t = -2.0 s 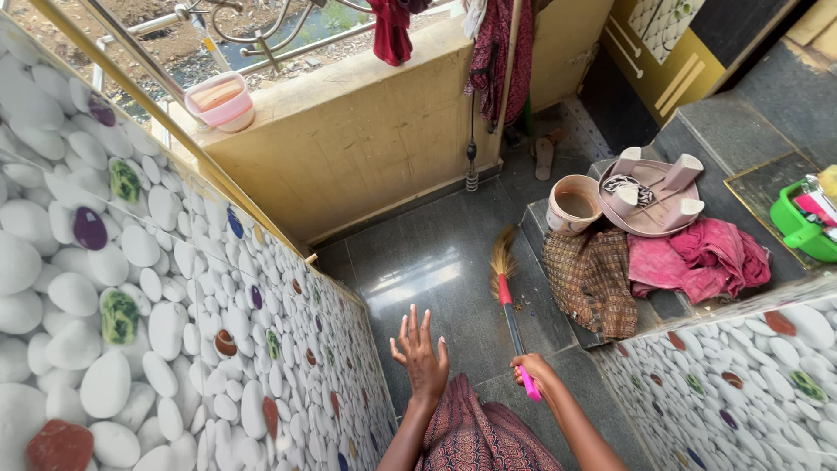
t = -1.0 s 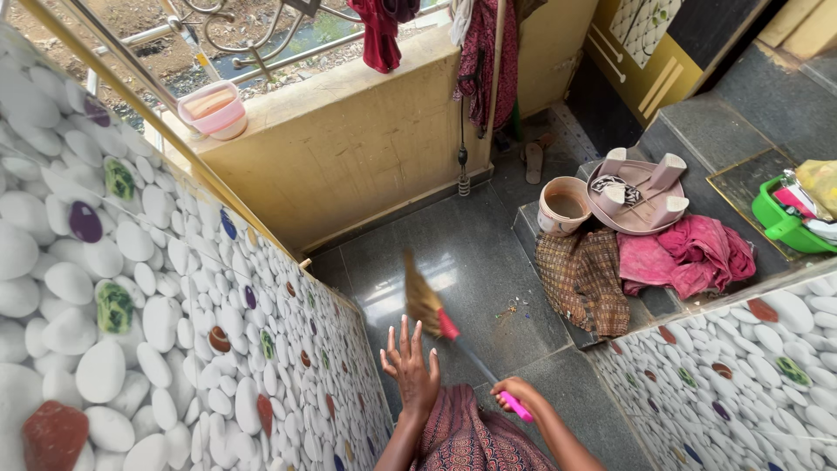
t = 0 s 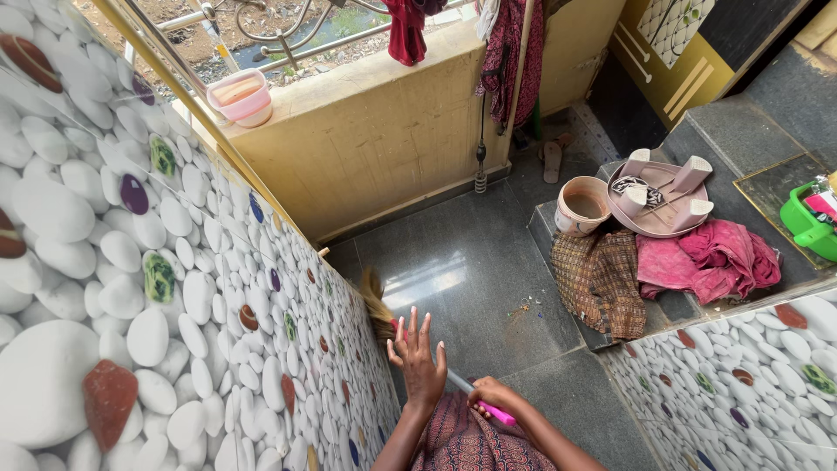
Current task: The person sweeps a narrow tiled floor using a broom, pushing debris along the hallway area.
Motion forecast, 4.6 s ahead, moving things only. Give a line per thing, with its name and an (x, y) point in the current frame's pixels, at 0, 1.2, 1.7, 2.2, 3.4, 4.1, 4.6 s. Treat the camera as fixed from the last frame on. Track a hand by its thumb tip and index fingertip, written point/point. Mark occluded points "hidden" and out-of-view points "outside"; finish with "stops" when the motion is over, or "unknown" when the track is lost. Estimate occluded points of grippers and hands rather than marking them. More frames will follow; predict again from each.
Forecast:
grass broom with pink handle: (403, 339) (408, 331) (479, 329) (490, 306) (487, 280) (512, 307) (535, 341)
left hand: (440, 346)/(427, 316) (445, 354)/(431, 324) (447, 358)/(434, 327) (428, 350)/(414, 322) (424, 320)/(411, 292) (451, 345)/(441, 313) (470, 375)/(458, 344)
right hand: (466, 401)/(469, 400) (468, 396)/(469, 393) (503, 383)/(506, 383) (497, 375)/(500, 375) (491, 318)/(496, 321) (512, 345)/(516, 350) (532, 377)/(529, 385)

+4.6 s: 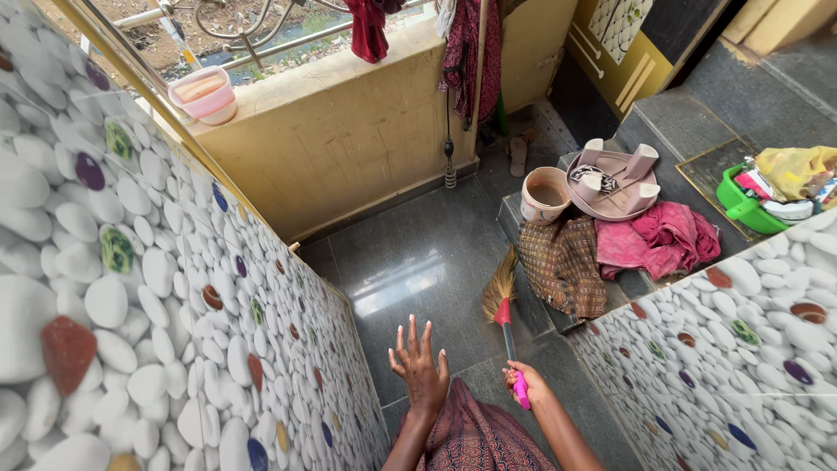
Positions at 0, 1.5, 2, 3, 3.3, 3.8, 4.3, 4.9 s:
grass broom with pink handle: (505, 323) (499, 342) (408, 374) (472, 342) (399, 376) (474, 343) (457, 332) (448, 359)
left hand: (441, 354)/(427, 325) (432, 420)/(417, 389) (450, 418)/(436, 384) (449, 417)/(436, 384) (446, 417)/(432, 385) (442, 414)/(429, 382) (447, 418)/(433, 386) (440, 418)/(425, 386)
right hand: (503, 357)/(500, 366) (506, 396)/(507, 398) (468, 426)/(468, 426) (494, 412)/(494, 411) (463, 424)/(460, 423) (498, 389)/(500, 391) (482, 399)/(485, 399) (481, 411)/(480, 412)

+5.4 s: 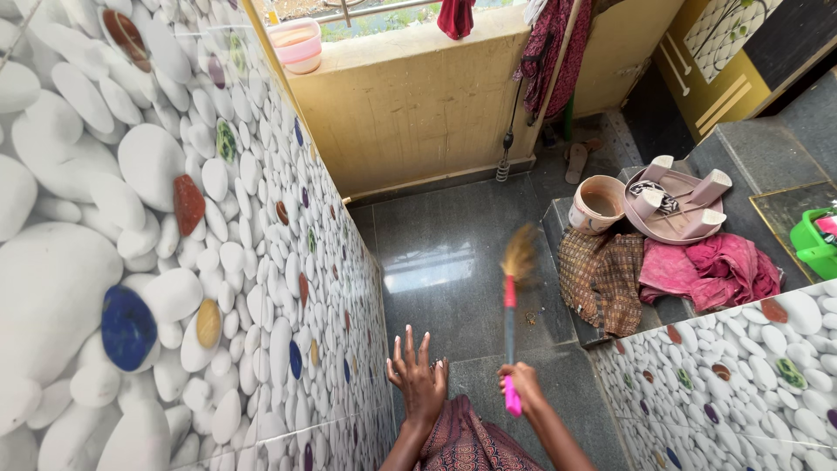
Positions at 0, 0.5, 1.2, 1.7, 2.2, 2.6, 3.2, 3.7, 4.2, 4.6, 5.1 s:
grass broom with pink handle: (510, 311) (411, 317) (508, 300) (411, 307) (487, 293) (481, 279) (428, 284) (495, 272) (533, 296) (539, 313) (534, 323)
left hand: (438, 365)/(425, 337) (454, 342)/(444, 311) (446, 344)/(437, 312) (454, 338)/(446, 306) (445, 331)/(436, 301) (442, 319)/(431, 290) (438, 309)/(427, 280) (447, 313)/(439, 283) (460, 324)/(453, 292) (470, 337)/(462, 306) (478, 353)/(471, 322)
right hand: (498, 370)/(501, 371) (454, 374)/(455, 374) (495, 344)/(496, 344) (454, 353)/(455, 355) (497, 339)/(500, 340) (484, 339)/(486, 339) (456, 321)/(455, 323) (500, 310)/(503, 313) (523, 326)/(528, 329) (535, 340)/(538, 346) (530, 372)/(534, 376)

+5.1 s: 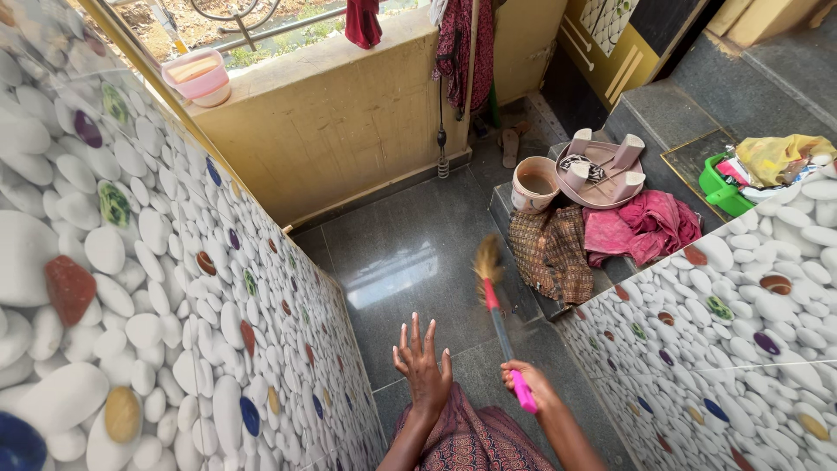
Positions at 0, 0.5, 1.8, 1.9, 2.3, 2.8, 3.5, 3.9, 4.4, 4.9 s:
grass broom with pink handle: (494, 311) (393, 341) (406, 342) (394, 359) (446, 346) (447, 318) (435, 338) (461, 305) (387, 328) (473, 301)
left hand: (444, 353)/(432, 324) (444, 363)/(429, 334) (444, 381)/(432, 350) (443, 380)/(430, 349) (437, 378)/(422, 348) (430, 373)/(414, 345) (425, 365)/(408, 337) (426, 359)/(410, 330) (432, 334)/(420, 304) (424, 326)/(412, 298)
right hand: (498, 360)/(503, 362) (437, 378)/(437, 386) (452, 396)/(453, 399) (449, 401)/(449, 405) (482, 380)/(485, 383) (471, 382)/(473, 382) (469, 378)/(470, 380) (474, 371)/(475, 369) (449, 375)/(449, 379) (478, 343)/(481, 347)

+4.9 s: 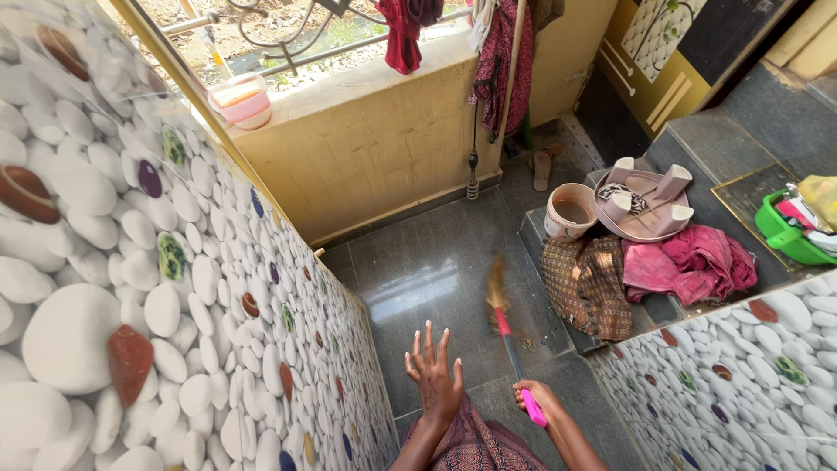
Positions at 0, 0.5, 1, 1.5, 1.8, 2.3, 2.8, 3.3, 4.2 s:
grass broom with pink handle: (505, 334) (424, 299) (422, 311) (490, 299) (432, 284) (403, 295) (471, 264) (492, 277) (525, 348)
left hand: (457, 362)/(445, 332) (436, 347)/(419, 320) (420, 338)/(403, 312) (426, 327)/(412, 299) (427, 322)/(413, 295) (416, 315)/(400, 290) (430, 303)/(419, 277) (445, 304)/(437, 276) (470, 369)/(457, 340)
right hand: (510, 379)/(513, 383) (457, 352)/(459, 354) (448, 340)/(451, 344) (481, 329)/(482, 332) (453, 337)/(452, 341) (429, 326)/(430, 329) (484, 293)/(485, 297) (494, 312)/(496, 316) (514, 387)/(522, 391)

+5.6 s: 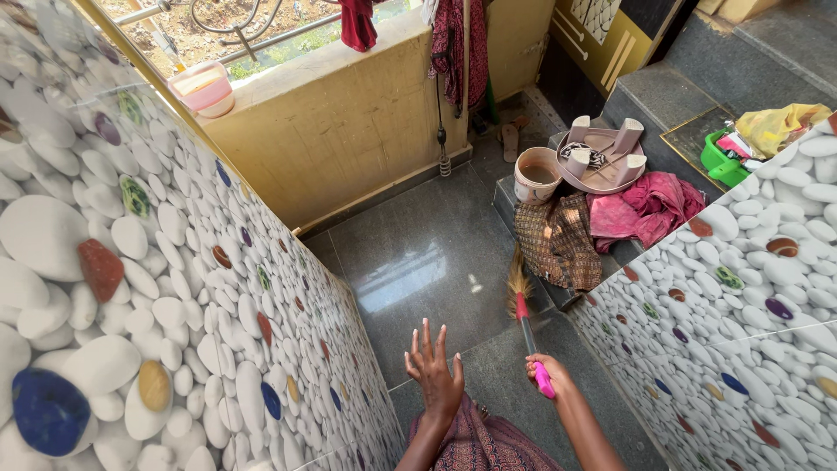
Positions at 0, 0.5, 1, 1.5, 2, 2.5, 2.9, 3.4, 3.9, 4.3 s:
grass broom with pink handle: (524, 318) (416, 313) (444, 333) (523, 316) (413, 313) (454, 309) (502, 311) (523, 337) (424, 335) (423, 379)
left hand: (455, 358)/(442, 328) (447, 347)/(438, 324) (444, 340)/(432, 317) (445, 341)/(432, 318) (442, 340)/(429, 319) (440, 342)/(427, 319) (446, 344)/(433, 321) (462, 352)/(449, 327) (418, 349)/(398, 330) (427, 374)/(407, 353)
right hand: (523, 352)/(528, 355) (458, 370)/(456, 369) (479, 361)/(482, 362) (513, 349)/(514, 349) (456, 366)/(455, 369) (477, 345)/(480, 348) (507, 345)/(508, 349) (519, 359)/(521, 363) (460, 404)/(461, 405) (460, 416)/(459, 420)

